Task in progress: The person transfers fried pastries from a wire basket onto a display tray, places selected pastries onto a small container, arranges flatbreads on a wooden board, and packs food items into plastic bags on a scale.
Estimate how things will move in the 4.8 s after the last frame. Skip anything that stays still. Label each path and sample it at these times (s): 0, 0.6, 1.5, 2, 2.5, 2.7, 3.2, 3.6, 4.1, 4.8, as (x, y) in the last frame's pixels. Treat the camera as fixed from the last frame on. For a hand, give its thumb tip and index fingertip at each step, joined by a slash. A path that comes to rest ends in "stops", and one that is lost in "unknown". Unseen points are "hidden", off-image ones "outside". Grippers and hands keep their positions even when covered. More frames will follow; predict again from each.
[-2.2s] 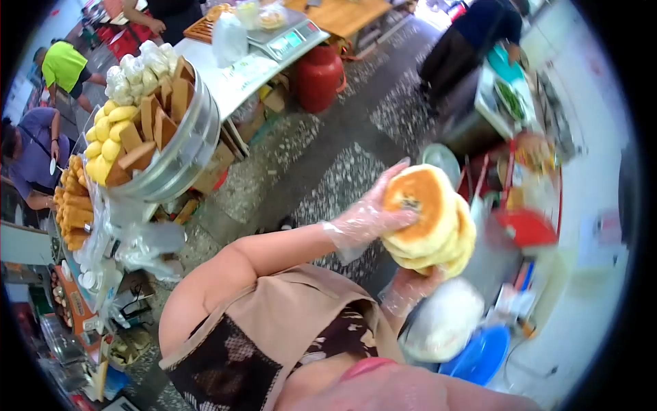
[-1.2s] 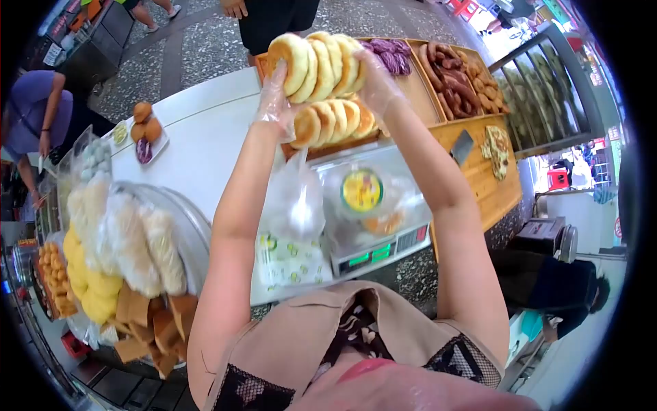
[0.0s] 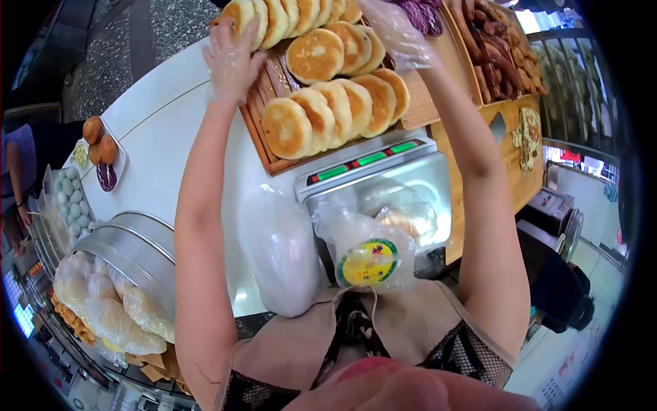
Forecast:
stack of golden round flatbreads: (287, 16) (302, 33) (326, 64) stops
clear plastic carrier bag: hidden hidden (301, 362) outside (428, 346) (449, 339) (461, 327) (410, 403) (409, 396) (480, 340)
flatbreads wrapped in a small bag: (398, 228) (398, 228) (398, 228) (398, 228) (398, 228) (398, 228) (398, 228) (398, 228) (387, 241) (535, 272)
left hand: (278, 57)/(264, 18) (349, 256)/(368, 255) (266, 378)/(257, 372) unknown
right hand: (348, 21)/(349, 5) (537, 275)/(496, 249) (445, 297)/(440, 290) outside/(309, 408) (465, 299)/(459, 288) (469, 285)/(464, 275) (488, 269)/(481, 257) (455, 270)/(471, 230) (403, 252)/(405, 231) (559, 284)/(556, 260)

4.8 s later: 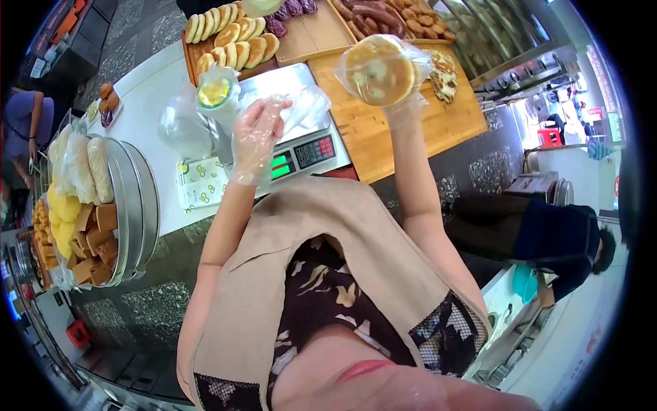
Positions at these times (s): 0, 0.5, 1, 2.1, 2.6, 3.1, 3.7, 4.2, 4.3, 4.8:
clear plastic carrier bag: (303, 111) (277, 108) (293, 99) (277, 110) (282, 102) (279, 100) (272, 100) (282, 88) (281, 75) (144, 33)
flatbreads wrapped in a small bag: (380, 71) (306, 113) (296, 89) hidden hidden (292, 93) (292, 93) (292, 93) (292, 93) (168, 40)
sealed drink cup with yellow and green lid: (215, 94) (215, 94) (215, 94) (254, 75) (251, 96) (249, 106) (254, 97) (254, 97) (254, 97) (118, 44)
bag of white steamed buns: (263, 5) (263, 5) (263, 5) (263, 5) (263, 5) (263, 5) (263, 5) (322, 15) (316, 20) (288, 17)
left hand: (274, 102)/(286, 105) (270, 119)/(260, 96) (309, 140)/(297, 111) (261, 132)/(238, 110) (240, 109)/(216, 87) (260, 123)/(246, 95) (248, 93)/(256, 90) (260, 60)/(265, 64) (251, 46)/(261, 53) outside/(105, 1)
right hand: (412, 57)/(389, 45) (312, 83)/(295, 88) (313, 70)/(302, 75) (245, 79)/(253, 60) (253, 115)/(249, 84) (255, 114)/(246, 85) (294, 63)/(292, 75) (318, 25)/(346, 18) (315, 12)/(352, 13) outside

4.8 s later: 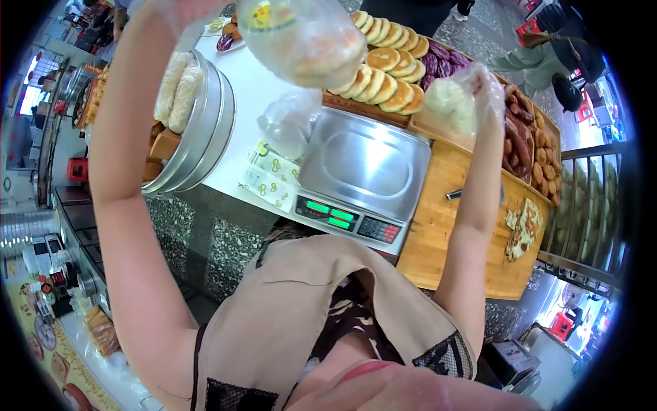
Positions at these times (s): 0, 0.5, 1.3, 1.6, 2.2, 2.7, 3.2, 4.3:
clear plastic carrier bag: (303, 39) (279, 36) stops
flatbreads wrapped in a small bag: (326, 57) (308, 43) (298, 35) stops
sealed drink cup with yellow and green lid: (265, 17) (277, 45) (269, 35) stops
bag of white steamed buns: (452, 103) (357, 51) (365, 124) (361, 177) (368, 185) (361, 179) (286, 70) (244, 56)
left hand: outside (277, 7)/(276, 10) (388, 121)/(387, 97) (356, 155)/(375, 150) (351, 160)/(357, 156) (354, 162)/(349, 166) (336, 92)/(352, 73) (241, 117)/(242, 103)
right hand: (478, 68)/(475, 73) (441, 38)/(435, 36) (402, 95)/(400, 86) (407, 168)/(408, 150) (399, 195)/(404, 181) (382, 209)/(384, 211) (349, 88)/(353, 72) (288, 46)/(294, 45)

